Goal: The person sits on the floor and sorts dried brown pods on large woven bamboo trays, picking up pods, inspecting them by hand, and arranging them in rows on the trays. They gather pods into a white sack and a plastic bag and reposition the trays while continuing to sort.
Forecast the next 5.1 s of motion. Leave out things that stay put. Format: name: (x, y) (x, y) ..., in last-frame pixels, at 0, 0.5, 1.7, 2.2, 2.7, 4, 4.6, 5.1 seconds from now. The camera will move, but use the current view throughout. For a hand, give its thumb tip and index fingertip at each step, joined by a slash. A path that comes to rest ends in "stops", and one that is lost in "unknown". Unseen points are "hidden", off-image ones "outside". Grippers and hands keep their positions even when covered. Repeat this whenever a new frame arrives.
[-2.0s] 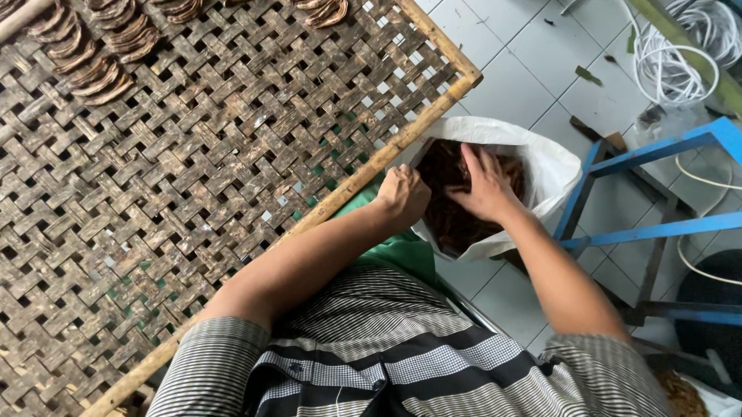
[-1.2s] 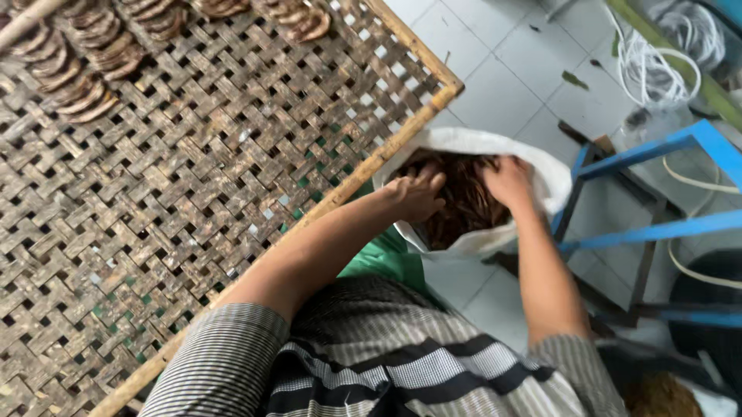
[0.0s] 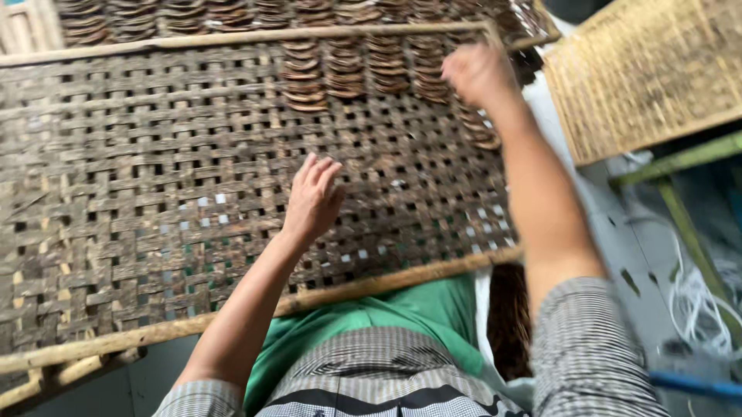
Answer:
bunch of dried brown pods: (306, 97) (306, 97) (299, 74) (303, 77) (310, 94) (252, 89) (243, 97) (243, 95)
left hand: (345, 191)/(340, 167) (277, 71)/(280, 63) (256, 11)/(255, 2) (271, 26)/(273, 30) (259, 27)/(268, 30) (211, 31)/(213, 27) (198, 36)/(195, 32) (195, 39)/(191, 36)
right hand: (448, 68)/(447, 60) (355, 39)/(355, 37) (306, 8)/(309, 0) (305, 29)/(309, 21) (354, 8)/(350, 11) outside outside outside

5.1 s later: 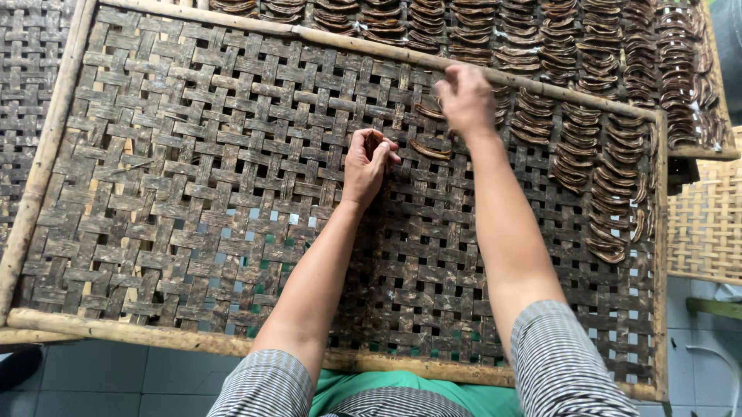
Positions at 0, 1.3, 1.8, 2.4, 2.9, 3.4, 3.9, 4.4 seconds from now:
bunch of dried brown pods: (376, 147) (368, 147) (370, 153) (376, 145) (380, 143) (382, 148) (383, 151) (390, 170)
small stack of dried brown pods: (558, 133) (558, 133) (558, 133) (558, 133) (492, 102) (485, 109) (486, 116) (496, 143)
left hand: (385, 142)/(381, 137) (376, 142)/(371, 127) (379, 146)/(373, 130) (385, 138)/(379, 124) (388, 139)/(383, 124) (388, 141)/(382, 127) (391, 144)/(385, 130) (400, 161)/(392, 146)
right hand: (445, 82)/(454, 75) (420, 125)/(422, 112) (413, 156)/(414, 146) (425, 149)/(422, 138) (499, 93)/(500, 89) (497, 106)/(491, 93) (483, 120)/(485, 103) (498, 146)/(493, 132)

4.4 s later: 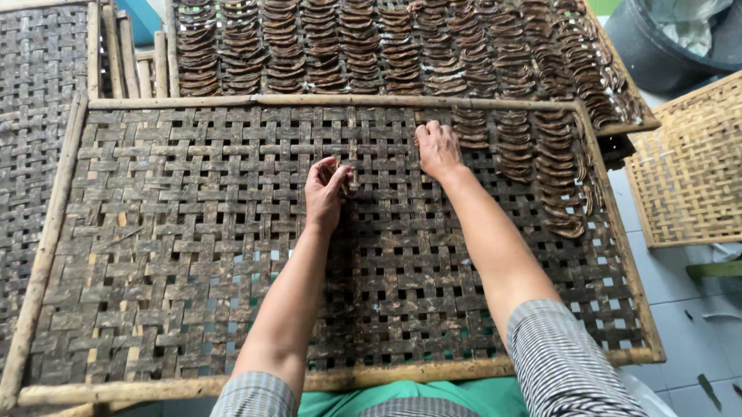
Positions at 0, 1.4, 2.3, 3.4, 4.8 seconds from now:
bunch of dried brown pods: (336, 178) outside hidden hidden hidden
left hand: (342, 168)/(334, 159) outside outside outside (513, 368)/(529, 356)
right hand: (425, 143)/(418, 132) outside outside outside (617, 253)/(614, 243)

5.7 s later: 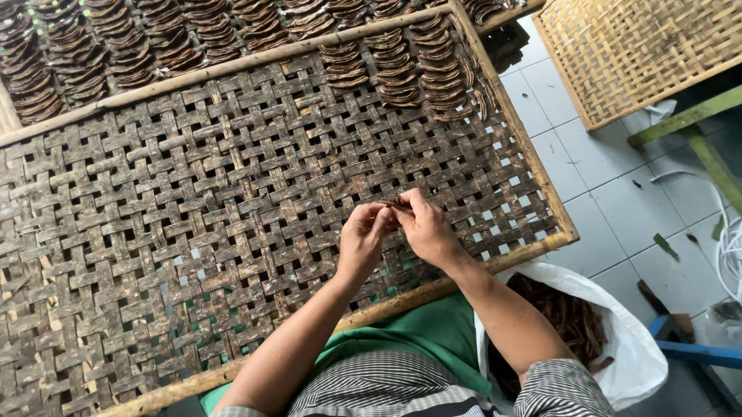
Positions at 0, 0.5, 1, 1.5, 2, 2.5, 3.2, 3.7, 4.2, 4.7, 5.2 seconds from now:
bundle of dried brown pods: (390, 206) (317, 154) (317, 157) (322, 156) (322, 150) (319, 139) (321, 137) (326, 134) (328, 138) (318, 145) (318, 142)
few dried brown pods: (483, 102) (470, 83) (453, 82) (467, 78) (461, 66) (444, 0) outside outside outside (447, 39) (406, 14)
left hand: (387, 211)/(390, 208) (319, 159)/(317, 159) (325, 161)/(315, 155) (331, 157)/(320, 151) (331, 151)/(320, 144) (329, 140)/(319, 131) (331, 139)/(321, 130) (333, 135)/(326, 129) (332, 138)/(326, 132) (326, 145)/(319, 140) (325, 142)/(318, 136)
right hand: (397, 207)/(403, 199) (469, 89)/(479, 83) (463, 87)/(467, 72) (469, 82)/(480, 62) (469, 64)/(479, 56) outside (440, 7)/outside outside outside (448, 39)/(466, 22) (415, 21)/outside

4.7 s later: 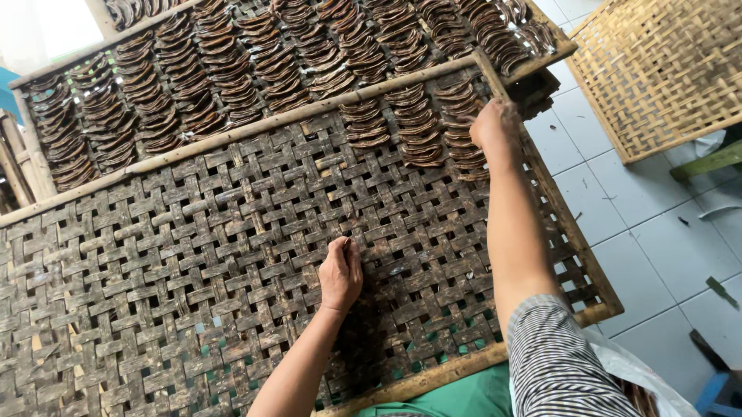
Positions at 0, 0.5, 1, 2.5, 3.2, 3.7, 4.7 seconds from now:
bundle of dried brown pods: (347, 246) (346, 243) (347, 259) (292, 400) outside outside (257, 400)
few dried brown pods: (481, 119) (437, 100) (417, 212) outside hidden hidden hidden
left hand: (354, 246)/(347, 240) (354, 242)/(347, 237) (359, 262)/(354, 253) (272, 371)/(281, 368) (279, 401)/(289, 393) (263, 405)/(286, 391) (243, 388)/(250, 391)
right hand: (482, 118)/(501, 99) (446, 103)/(446, 81) (405, 196)/(410, 190) outside outside outside outside

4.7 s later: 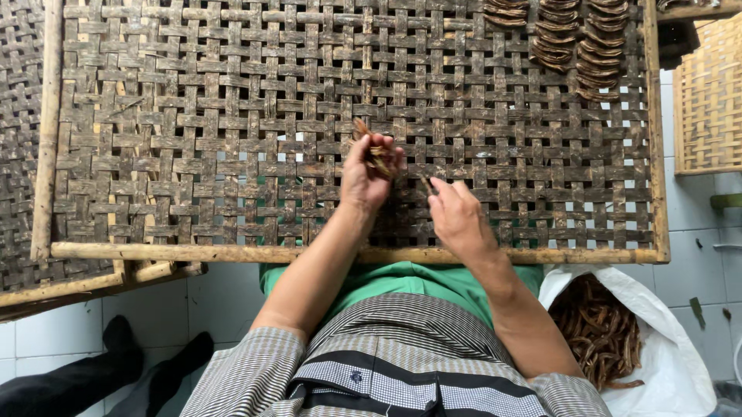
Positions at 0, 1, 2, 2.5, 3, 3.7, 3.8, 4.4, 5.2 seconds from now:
bundle of dried brown pods: (376, 152) (405, 186) (402, 122) (409, 120) (413, 127) (416, 133) (416, 133) (413, 129) (400, 124)
small stack of dried brown pods: (506, 13) (506, 13) (506, 13) outside outside outside outside (491, 2) (398, 145)
left hand: (368, 137)/(375, 141) (413, 177)/(423, 173) (412, 111)/(416, 106) (417, 107)/(421, 102) (420, 114)/(426, 107) (423, 120)/(427, 113) (422, 119)/(427, 112) (421, 115)/(427, 109) (410, 120)/(408, 106)
right hand: (432, 193)/(433, 178) (417, 156)/(414, 144) outside outside outside outside outside outside (442, 92)/(436, 84)

